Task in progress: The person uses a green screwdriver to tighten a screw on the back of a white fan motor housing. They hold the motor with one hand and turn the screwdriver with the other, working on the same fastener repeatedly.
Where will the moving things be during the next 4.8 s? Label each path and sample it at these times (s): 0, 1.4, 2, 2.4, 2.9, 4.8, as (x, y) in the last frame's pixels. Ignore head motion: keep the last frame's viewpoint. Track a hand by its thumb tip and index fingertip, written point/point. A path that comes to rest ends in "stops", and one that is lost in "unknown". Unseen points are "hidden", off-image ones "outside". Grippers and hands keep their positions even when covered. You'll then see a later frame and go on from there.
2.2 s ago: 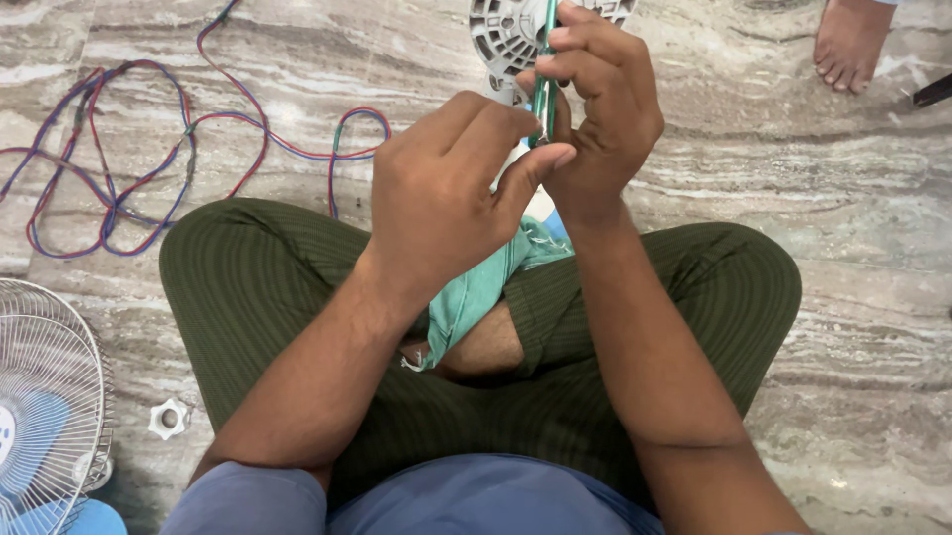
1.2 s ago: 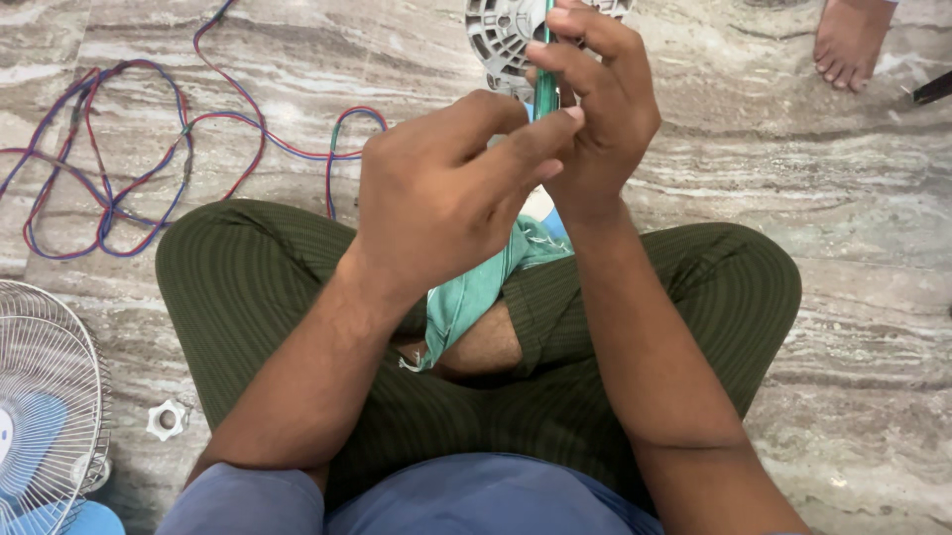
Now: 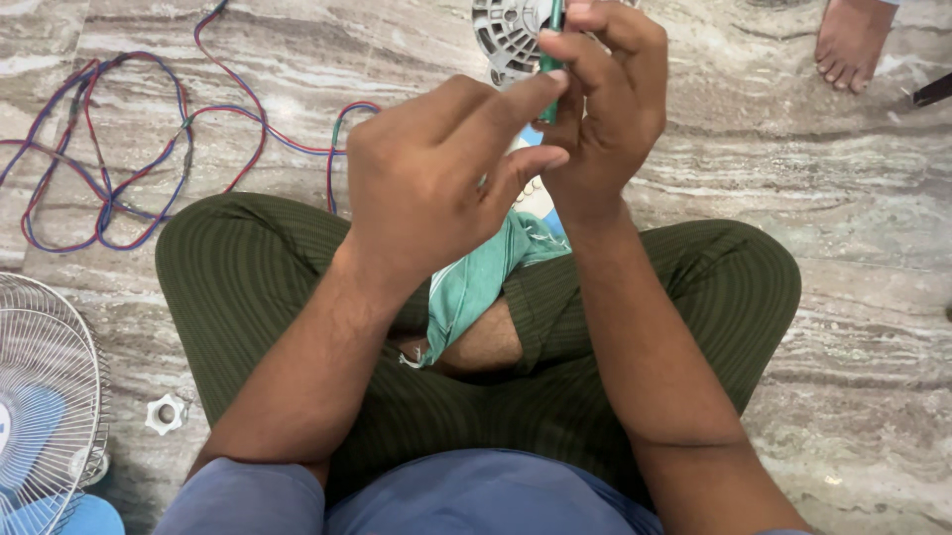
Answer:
green screwdriver: (550, 65) (523, 65) (521, 47) (547, 53) hidden hidden
left hand: (559, 156)/(540, 96) (523, 110)/(514, 80) (520, 90)/(502, 60) (559, 112)/(555, 77) (529, 29)/(481, 51) unknown
right hand: (546, 62)/(545, 40) (559, 58)/(567, 42) (551, 59)/(559, 52) (548, 59)/(557, 62) (538, 62)/(546, 62) (602, 54)/(615, 47)

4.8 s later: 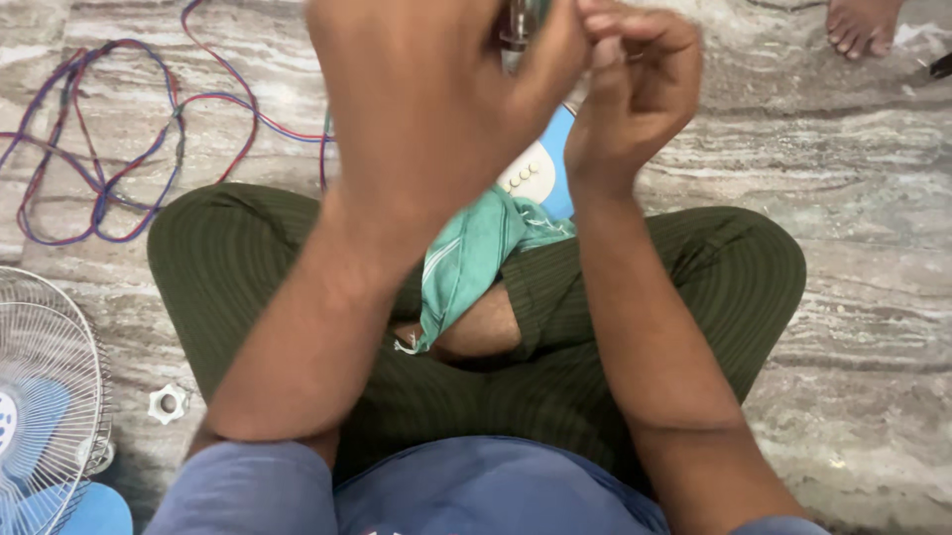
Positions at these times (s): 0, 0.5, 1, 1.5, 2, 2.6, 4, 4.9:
green screwdriver: hidden (567, 71) (574, 69) (578, 62) (594, 81) stops
right hand: (607, 36)/(620, 29) (612, 9)/(615, 11) (589, 15)/(599, 16) (586, 16)/(588, 23) (610, 13)/(580, 34) (603, 16)/(573, 38) (610, 19)/(579, 45) (607, 10)/(576, 17)

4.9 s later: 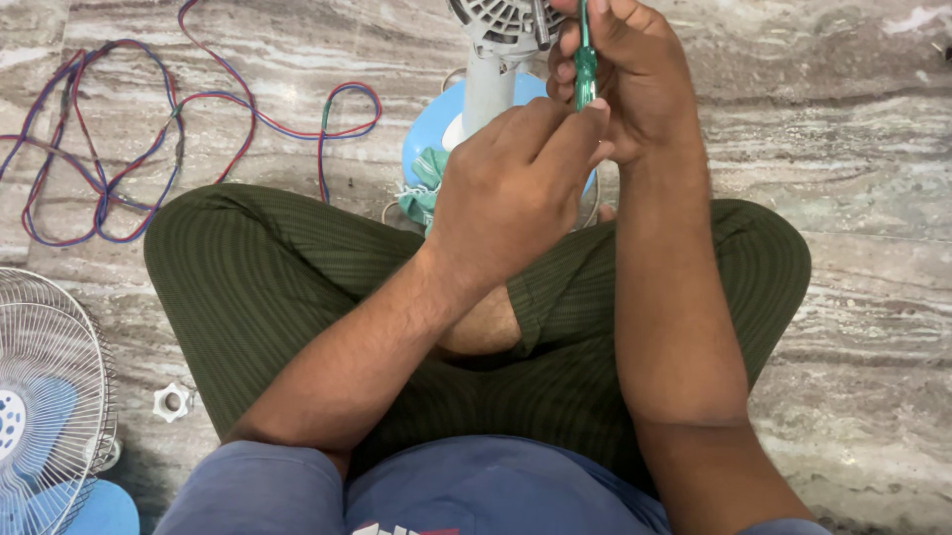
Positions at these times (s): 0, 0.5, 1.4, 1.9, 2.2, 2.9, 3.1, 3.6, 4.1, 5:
green screwdriver: (585, 71) (586, 77) (590, 70) (584, 70) (579, 69) (587, 86) (588, 82) (586, 65) (589, 55) (577, 45)
left hand: (604, 140)/(599, 110) (618, 154)/(570, 124) (617, 140)/(602, 118) (603, 138)/(608, 114) (607, 152)/(573, 113) (582, 147)/(598, 133) (584, 143)/(603, 123) (571, 133)/(606, 94) (613, 142)/(602, 88) (594, 117)/(577, 87)
right hand: outside/(570, 8) (606, 2)/(570, 19) (605, 2)/(574, 20) (599, 18)/(577, 28) (598, 19)/(574, 30) (598, 38)/(588, 37) (602, 35)/(589, 33) (599, 23)/(577, 26) (600, 12)/(581, 27) (589, 10)/(571, 30)

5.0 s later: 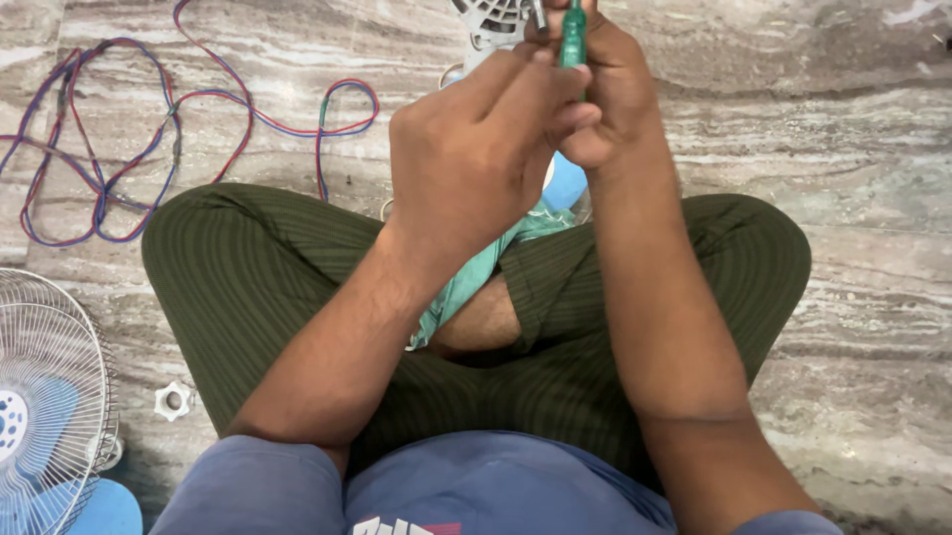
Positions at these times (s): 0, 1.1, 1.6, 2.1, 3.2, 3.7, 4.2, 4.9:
green screwdriver: (573, 39) (576, 58) (578, 63) (583, 64) (579, 67) stops
left hand: (590, 111)/(572, 80) (604, 127)/(568, 91) (611, 134)/(592, 112) (619, 138)/(592, 108) (594, 139)/(593, 137) (613, 150)/(569, 132) (597, 141)/(575, 121) (597, 135)/(565, 123)

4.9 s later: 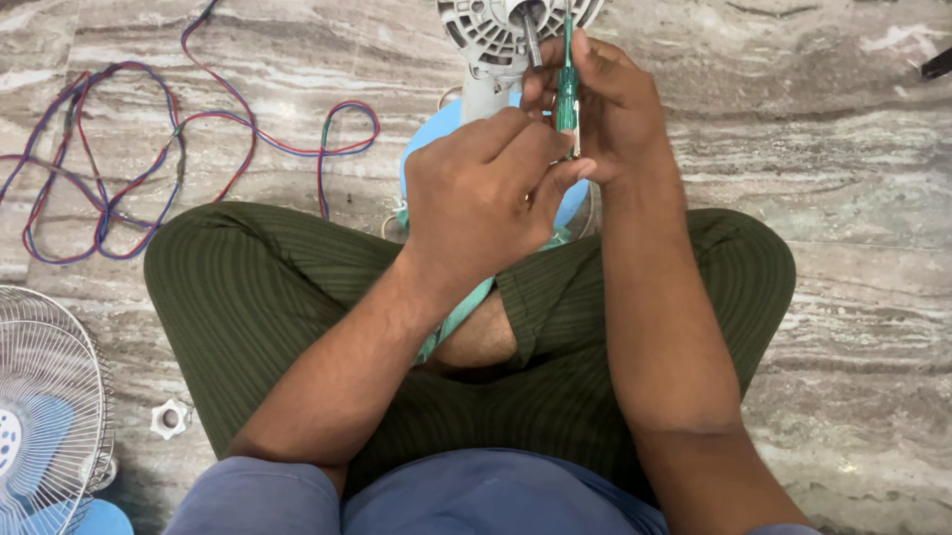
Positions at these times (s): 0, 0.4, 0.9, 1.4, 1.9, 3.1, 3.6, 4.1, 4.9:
left hand: (590, 156)/(559, 145) (584, 161)/(574, 134) (591, 174)/(586, 137) (609, 176)/(562, 137) (569, 168)/(586, 165) (578, 169)/(592, 157) (599, 173)/(580, 122) (596, 158)/(556, 144) (580, 140)/(571, 127)
right hand: (588, 39)/(553, 63) (590, 37)/(564, 67) (591, 40)/(566, 70) (588, 39)/(561, 67) (586, 28)/(551, 41) (586, 29)/(556, 27) (589, 33)/(563, 45) stops

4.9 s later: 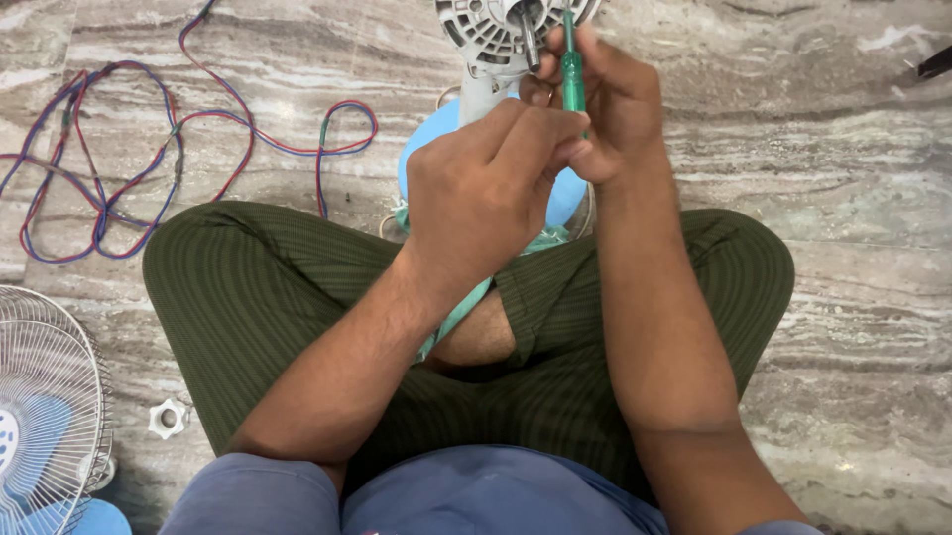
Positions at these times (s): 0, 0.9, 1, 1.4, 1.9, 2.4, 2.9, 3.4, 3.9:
left hand: (581, 137)/(572, 124) (608, 167)/(583, 117) (586, 167)/(591, 116) (610, 166)/(554, 128) (615, 161)/(575, 126) (596, 158)/(600, 120) (591, 164)/(591, 144) (585, 162)/(589, 144) (572, 152)/(583, 137)
right hand: (598, 28)/(560, 47) (597, 28)/(569, 47) (598, 24)/(572, 52) (599, 19)/(560, 41) (602, 21)/(572, 42) (606, 30)/(584, 49) (599, 24)/(568, 36) (598, 22)/(600, 35) (579, 21)/(593, 51)

